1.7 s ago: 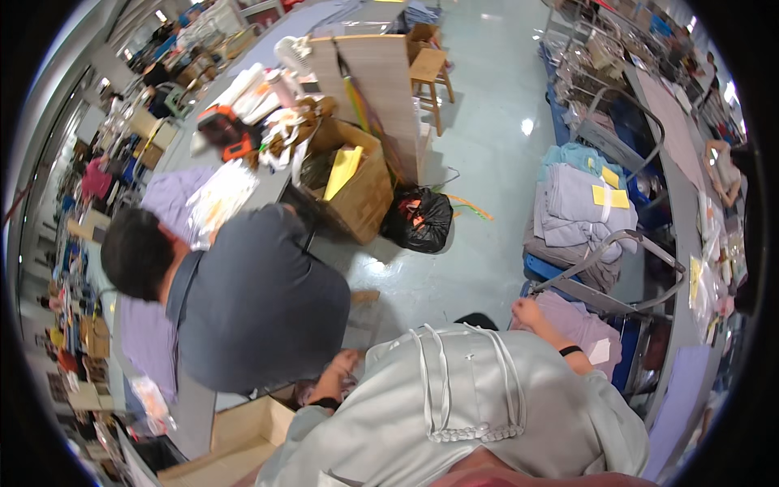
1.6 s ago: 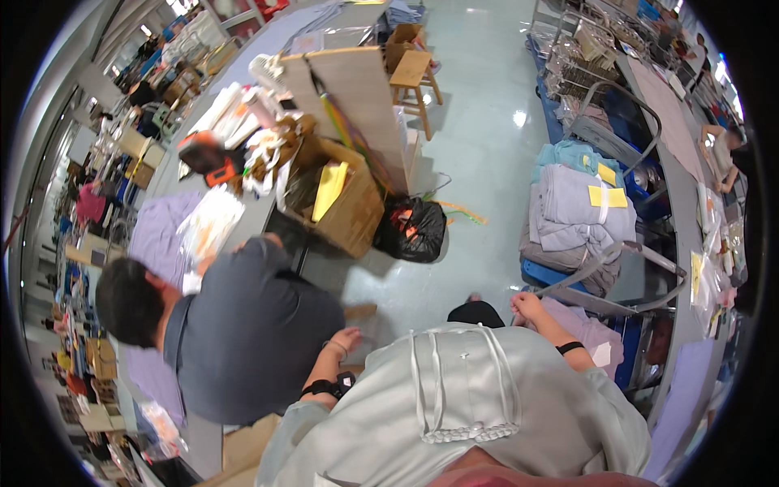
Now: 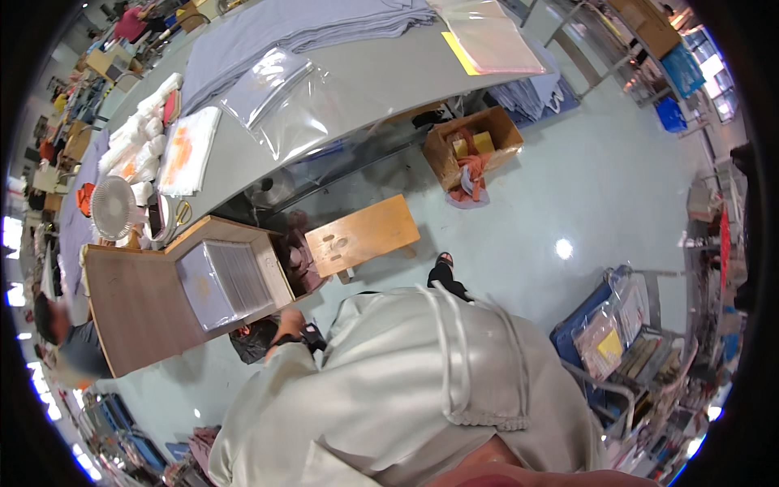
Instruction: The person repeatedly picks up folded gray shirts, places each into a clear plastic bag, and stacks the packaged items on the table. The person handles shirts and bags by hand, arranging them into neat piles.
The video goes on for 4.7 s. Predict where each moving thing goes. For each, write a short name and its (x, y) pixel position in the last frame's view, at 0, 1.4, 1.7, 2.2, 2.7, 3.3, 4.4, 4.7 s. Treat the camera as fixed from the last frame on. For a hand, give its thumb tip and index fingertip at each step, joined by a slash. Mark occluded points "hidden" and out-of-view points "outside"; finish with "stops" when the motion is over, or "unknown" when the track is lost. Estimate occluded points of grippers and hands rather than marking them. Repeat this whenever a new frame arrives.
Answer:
stack of packaged gray shirts: (207, 286) (207, 286) (207, 286) (203, 283) (213, 295) (210, 298) (190, 158) (294, 125)
left hand: (308, 317)/(302, 314) (260, 150)/(249, 158) (248, 142)/(233, 144) (203, 291)/(204, 297) (231, 330)/(236, 334) (213, 331)/(218, 328) (151, 228)/(147, 218) (253, 152)/(249, 149)
right hand: (516, 323)/(512, 328) (325, 82)/(326, 71) (308, 88)/(306, 73) (378, 72)/(375, 67) (399, 66)/(398, 64) (412, 62)/(411, 62) (255, 148)/(245, 166) (339, 77)/(324, 91)

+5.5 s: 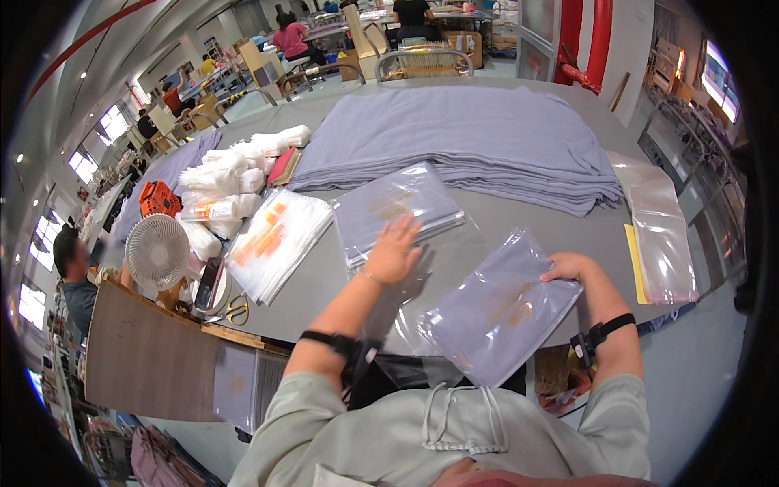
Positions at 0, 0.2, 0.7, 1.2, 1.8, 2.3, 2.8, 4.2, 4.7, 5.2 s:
large clear plastic bag: (414, 262) (412, 262) (416, 259) (413, 261) (379, 260) (389, 264) (393, 261) (402, 254) (416, 267) (413, 242)
stack of packaged gray shirts: (393, 207) (394, 208) (392, 200) (391, 199) (348, 200) (354, 209) stops
stack of packaged gray shirts: (502, 307) (523, 311) (542, 320) (528, 322) (522, 318) (505, 325) (507, 332) (490, 300) (454, 306) (449, 285)
left hand: (417, 257)/(417, 234) (423, 260)/(421, 236) (430, 265)/(431, 252) (347, 225)/(339, 231) (310, 228)/(297, 232) (442, 313)/(440, 303) (446, 305)/(446, 291) (403, 330)/(396, 307) (393, 341)/(382, 321) (382, 312)/(371, 292)
right hand: (541, 282)/(539, 274) (559, 281)/(556, 272) (577, 289)/(574, 280) (560, 291)/(559, 277) (553, 288)/(553, 274) (527, 292)/(525, 278) (528, 299)/(521, 286) (521, 248)/(515, 242) (460, 260)/(458, 241) (457, 235)/(464, 227)

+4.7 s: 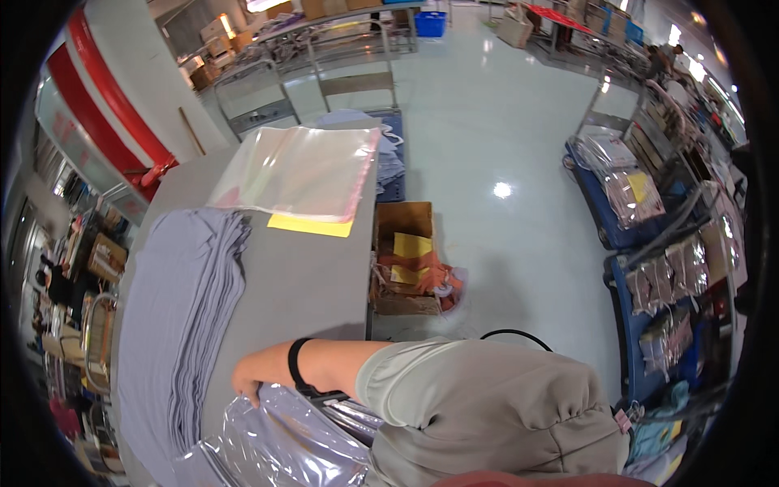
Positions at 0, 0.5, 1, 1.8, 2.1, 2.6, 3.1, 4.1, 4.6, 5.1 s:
large clear plastic bag: (262, 450) (240, 440) (239, 449) (242, 455) (242, 467) (245, 462) (247, 461) (259, 463) (257, 462) (267, 459)
stack of packaged gray shirts: (298, 444) (283, 437) (293, 452) (275, 445) (284, 457) (289, 469) (295, 444) (322, 415) (319, 398) (330, 412)
left hand: outside outside outside outside outside outside outside outside (320, 483)/(328, 483) (349, 486)/(356, 486)
right hand: (263, 408)/(249, 395) (243, 395)/(239, 381) (272, 404)/(258, 379) (305, 439)/(286, 440) (325, 451)/(303, 461) (323, 486)/outside outside (257, 381)/(255, 374) (262, 365)/(262, 365) (280, 371)/(281, 367)

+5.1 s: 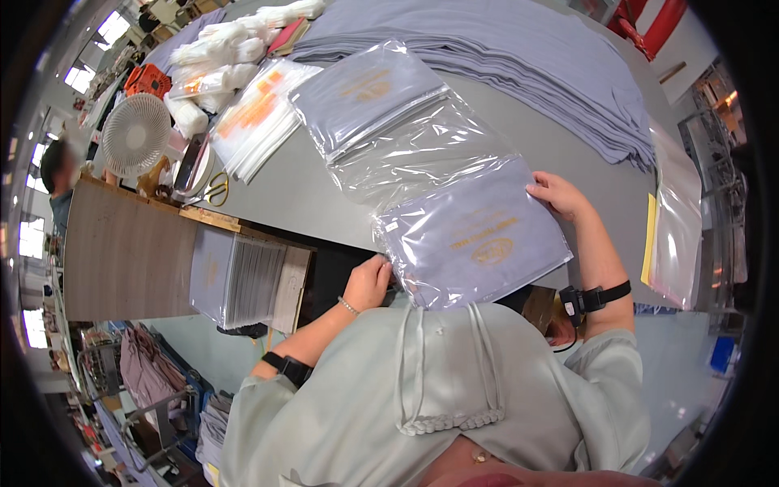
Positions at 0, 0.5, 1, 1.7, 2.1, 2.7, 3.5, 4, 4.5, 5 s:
large clear plastic bag: (414, 164) (395, 161) (402, 182) (391, 183) (393, 178) (415, 183) (417, 176) (397, 176) (399, 186) (400, 186)
stack of packaged gray shirts: (475, 237) (419, 223) (423, 242) (401, 247) (412, 241) (440, 249) (445, 240) (402, 229) (411, 235) (401, 188)
left hand: (388, 262)/(386, 268) (339, 232)/(344, 239) (336, 252)/(363, 245) (419, 275)/(424, 254) (423, 291)/(428, 269) (413, 305)/(420, 288) (409, 308)/(420, 297) (378, 287)/(383, 270) (418, 304)/(427, 289) (410, 293)/(424, 286)
right hand: (526, 187)/(523, 185) (475, 185)/(490, 160) (462, 273)/(451, 252) (432, 281)/(421, 258) (437, 278)/(420, 257) (481, 284)/(459, 262) (474, 271)/(454, 252) (422, 271)/(407, 242) (419, 267)/(398, 243) (421, 246)/(400, 218)

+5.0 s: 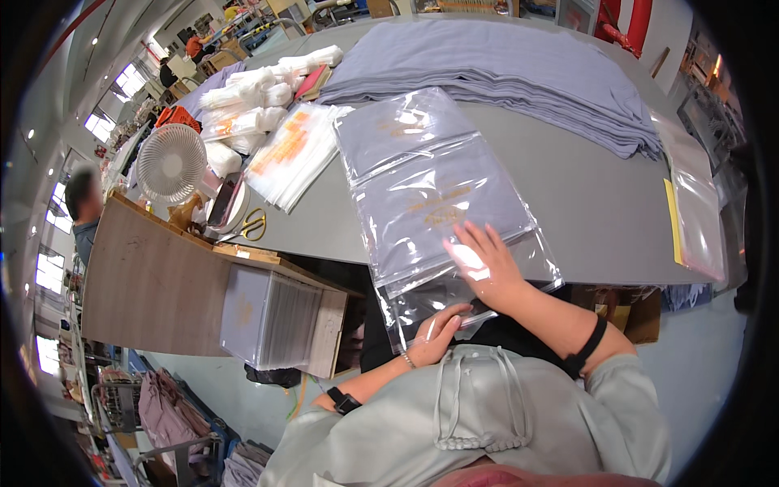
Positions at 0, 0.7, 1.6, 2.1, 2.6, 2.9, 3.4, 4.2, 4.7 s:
large clear plastic bag: (438, 207) (434, 206) (444, 209) (442, 205) (445, 206) (450, 210) (449, 197) (422, 182) (426, 189)
stack of packaged gray shirts: (402, 129) (402, 129) (402, 129) (402, 129) (412, 129) (420, 130) (420, 128) (391, 114) (391, 114)
stack of packaged gray shirts: (441, 207) (445, 205) (449, 205) (448, 202) (456, 202) (464, 217) (467, 216) (427, 183) (425, 183)
left hand: (459, 312)/(471, 306) (451, 319)/(458, 314) (410, 291)/(428, 278) (405, 298)/(423, 306) (396, 197)/(387, 173) (409, 197)/(400, 168) (380, 161)/(371, 161) (460, 241)/(477, 209) unknown
right hand: (465, 262)/(443, 236) (454, 269)/(458, 259) (455, 283)/(447, 267) (447, 276)/(442, 264) (490, 269)/(498, 228) (503, 281)/(509, 242) (514, 269)/(524, 229) (510, 291)/(512, 279) (521, 277)/(525, 269)

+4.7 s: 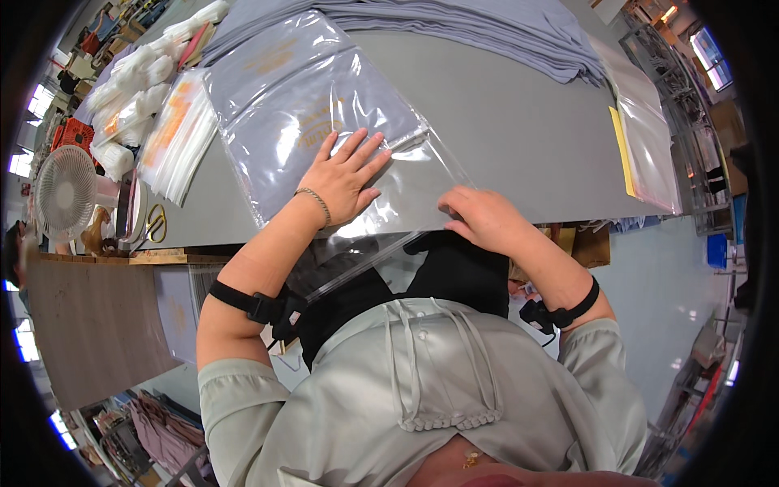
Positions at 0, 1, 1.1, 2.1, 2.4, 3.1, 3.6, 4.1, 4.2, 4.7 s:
large clear plastic bag: (323, 140) (308, 141) (308, 141) (326, 144) (329, 137) (399, 139) outside outside stops
stack of packaged gray shirts: (274, 63) (274, 63) (274, 63) (301, 83) (306, 77) outside outside outside stops
stack of packaged gray shirts: (322, 134) (318, 135) (318, 136) (341, 171) (344, 170) (398, 144) outside (461, 8) stops
pile of unfolded gray shirts: (438, 15) (438, 15) (438, 15) (438, 15) (438, 15) (438, 15) (438, 15) (438, 15) outside outside
right hand: (451, 225)/(455, 216) (438, 162)/(420, 150) (434, 167)/(418, 157) (445, 154)/(449, 157) (407, 146)/(413, 109) (525, 77)/(517, 56) outside (545, 51)/(548, 38) (548, 63)/(549, 45) (552, 64)/(554, 47)

